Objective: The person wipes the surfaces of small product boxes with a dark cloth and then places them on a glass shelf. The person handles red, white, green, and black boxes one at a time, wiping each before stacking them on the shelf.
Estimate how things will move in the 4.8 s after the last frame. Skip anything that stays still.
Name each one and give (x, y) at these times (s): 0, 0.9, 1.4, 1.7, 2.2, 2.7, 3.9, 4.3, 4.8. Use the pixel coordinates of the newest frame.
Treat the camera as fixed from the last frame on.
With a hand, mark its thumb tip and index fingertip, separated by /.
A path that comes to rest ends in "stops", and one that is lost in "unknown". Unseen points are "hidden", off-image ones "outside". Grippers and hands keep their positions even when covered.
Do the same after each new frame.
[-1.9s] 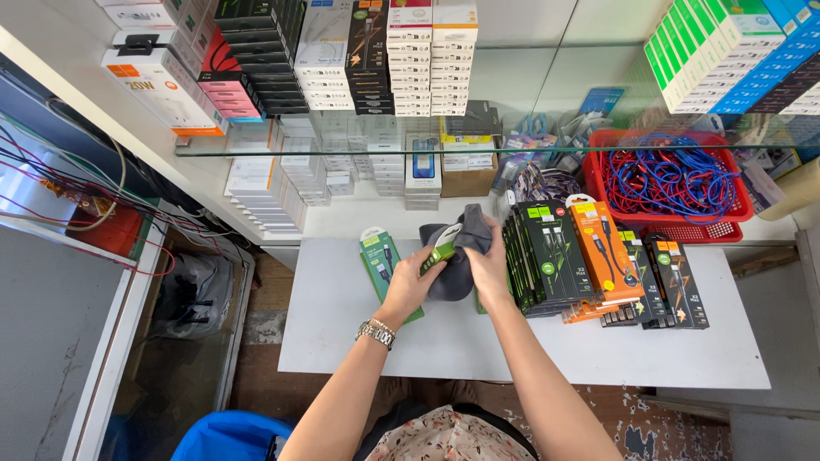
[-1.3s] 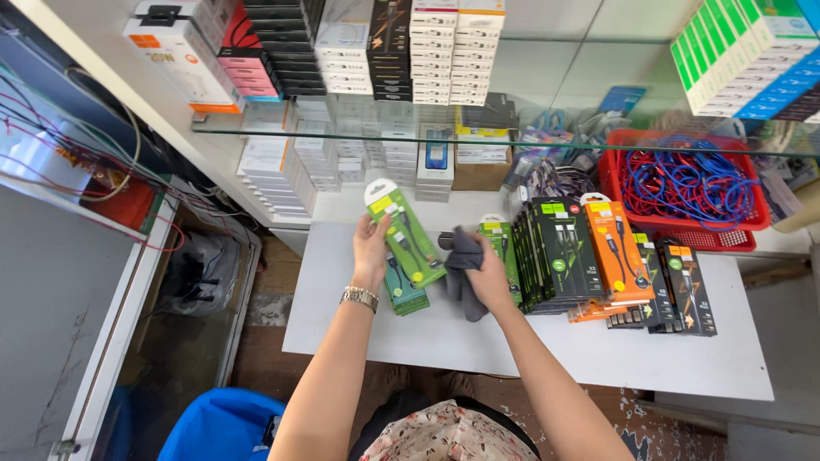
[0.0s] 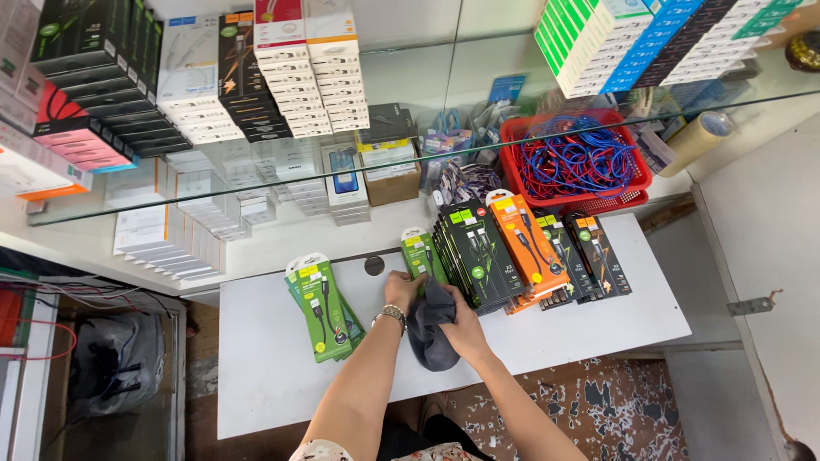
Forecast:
dark grey cloth: (432, 325) (428, 301) (395, 302) (381, 262) (401, 258) (394, 297) (431, 324) (433, 322) (430, 302)
green cable box: (422, 257) (386, 254) (322, 252) (362, 274) (371, 275) (310, 269) (318, 301) stops
green cable box: hidden (420, 256) (420, 256) (420, 256) (420, 256) (420, 256) (420, 256) (420, 256) (390, 250)
left hand: (425, 277)/(408, 279) (393, 268)/(381, 253) (313, 250)/(317, 237) (370, 281)/(359, 257) (378, 283)/(370, 267) (298, 263)/(290, 251) (419, 275)/(407, 275) (427, 267)/(411, 274) (396, 261)/(385, 244)
right hand: (439, 319)/(442, 287) (427, 293)/(435, 253) (406, 314)/(385, 276) (378, 270)/(384, 223) (398, 244)/(403, 218) (394, 287)/(394, 261) (430, 308)/(439, 286) (434, 311)/(443, 284) (435, 284)/(444, 263)

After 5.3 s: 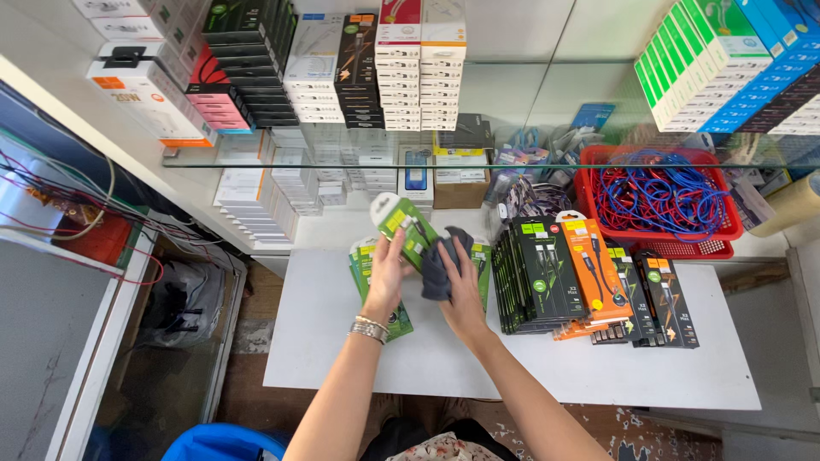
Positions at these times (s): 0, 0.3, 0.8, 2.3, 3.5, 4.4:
dark grey cloth: (442, 265) (449, 255) (469, 252) (466, 327) (461, 254) (473, 254)
green cable box: (409, 234) (420, 245) (433, 269) (379, 279) stops
green cable box: (479, 271) (479, 271) (479, 271) (479, 271) (442, 260) (447, 265)
left hand: (403, 233)/(408, 224) (420, 258)/(417, 236) (434, 273)/(430, 254) (452, 266)/(446, 253) (439, 282)/(438, 259) (448, 279)/(449, 265)
right hand: (441, 293)/(441, 247) (446, 253)/(456, 223) (463, 238)/(471, 213) (468, 294)/(482, 282) (458, 241)/(468, 219) (473, 239)/(480, 225)

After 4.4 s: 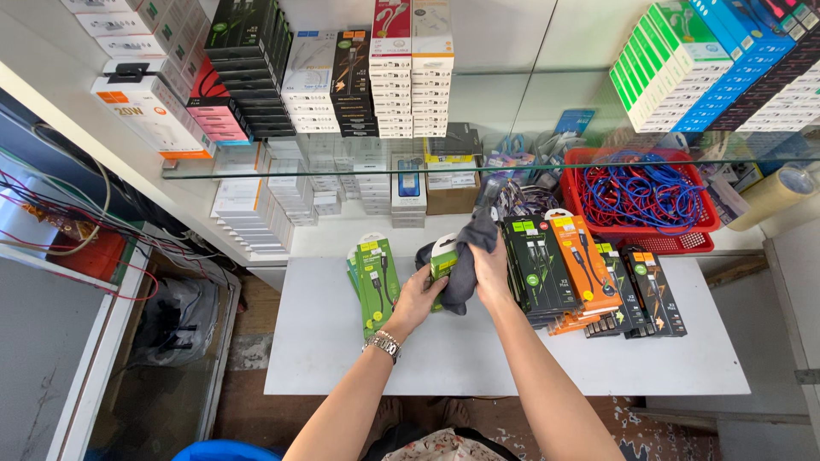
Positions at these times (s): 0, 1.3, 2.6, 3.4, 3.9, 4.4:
dark grey cloth: (469, 254) (462, 308) stops
green cable box: (445, 264) (387, 262) (364, 273) (392, 227) (473, 156) (476, 90)
left hand: (446, 278)/(446, 265) (376, 248)/(364, 239) (364, 290)/(337, 253) (387, 267)/(374, 239) (457, 174)/(446, 178) (465, 129)/(454, 125)
right hand: (468, 238)/(474, 225) (410, 275)/(408, 261) (374, 288)/(372, 250) (410, 273)/(408, 236) (488, 186)/(478, 183) (488, 108)/(481, 120)

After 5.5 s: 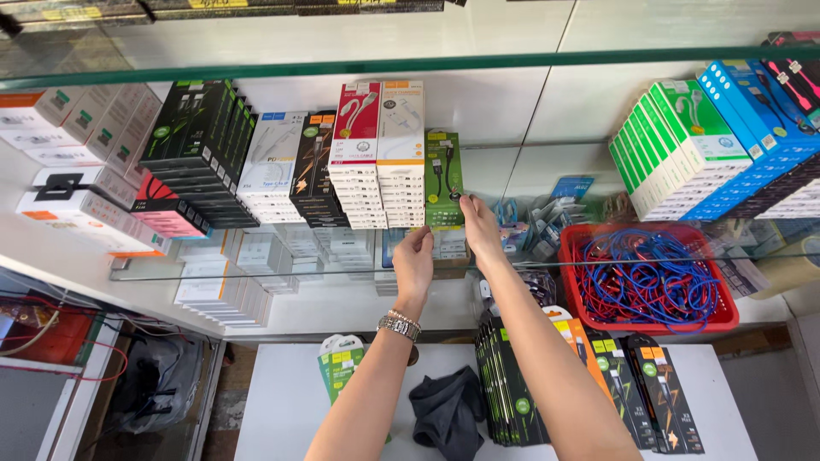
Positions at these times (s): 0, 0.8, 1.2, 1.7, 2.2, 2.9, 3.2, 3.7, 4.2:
green cable box: (343, 374) (343, 374) (348, 386) (348, 389) (343, 387) (357, 363) (392, 336) (442, 256) (444, 168)
left hand: (428, 234)/(427, 227) (360, 340)/(363, 331) (329, 388)/(320, 386) (345, 398)/(346, 385) (332, 417)/(312, 372) (343, 405)/(341, 369) (377, 373)/(376, 340) (426, 285)/(417, 268) (412, 216)/(421, 226)
right hand: (466, 199)/(460, 206) (394, 327)/(391, 315) (354, 395)/(367, 383) (357, 409)/(362, 399) (348, 410)/(348, 377) (370, 405)/(381, 377) (406, 386)/(412, 358) (460, 299)/(460, 285) (461, 188)/(459, 203)

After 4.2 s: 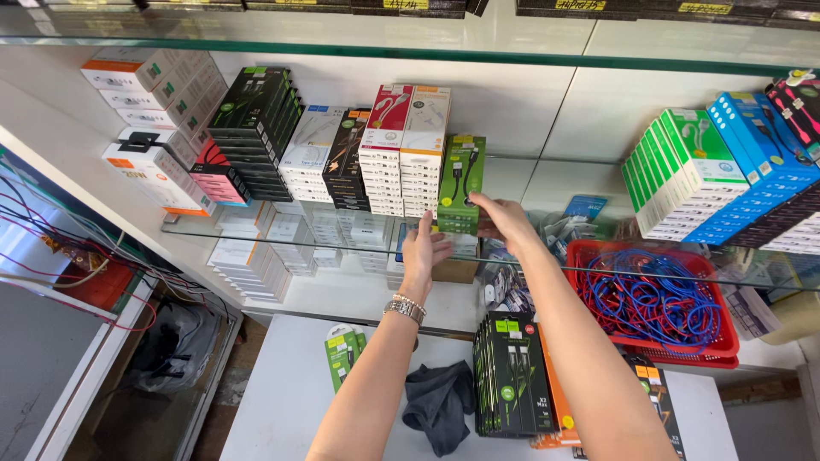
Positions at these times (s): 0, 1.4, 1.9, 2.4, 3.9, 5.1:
green cable box: (343, 361) (343, 361) (343, 361) (346, 384) (464, 227) (467, 136)
green cable box: (461, 175) (465, 149) (465, 149) (465, 149) (465, 149) hidden
left hand: (427, 215)/(435, 227) (431, 226)/(444, 222) (354, 318)/(358, 309) (345, 394)/(348, 386) (445, 253)/(439, 234) (451, 182)/(459, 191)
right hand: (475, 194)/(472, 209) (487, 213)/(489, 208) (419, 314)/(416, 308) (368, 399)/(376, 402) (474, 268)/(475, 254) (479, 184)/(481, 154)

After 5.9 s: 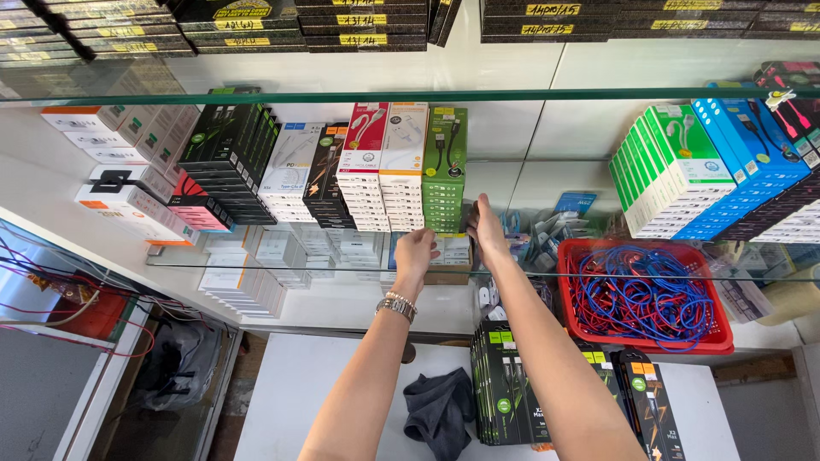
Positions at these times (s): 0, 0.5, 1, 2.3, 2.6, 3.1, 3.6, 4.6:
dark grey cloth: (439, 411) (439, 411) (439, 411) (459, 380) (504, 373) (508, 357) (504, 374) (478, 323)
black cable box: (512, 385) (512, 385) (512, 385) (512, 385) (512, 385) (515, 387) (503, 377) (428, 374)
left hand: (431, 231)/(433, 231) (429, 228)/(440, 224) (436, 243)/(449, 239) (397, 360)/(398, 348) (477, 359)/(488, 356) (501, 365)/(492, 371) (483, 351)/(511, 350) (433, 386)/(429, 368)
right hand: (483, 199)/(467, 207) (470, 169)/(445, 184) (483, 204)/(472, 211) (460, 410)/(472, 388) (498, 426)/(520, 387) (498, 426)/(519, 380) (503, 438)/(526, 395) (467, 351)/(476, 323)

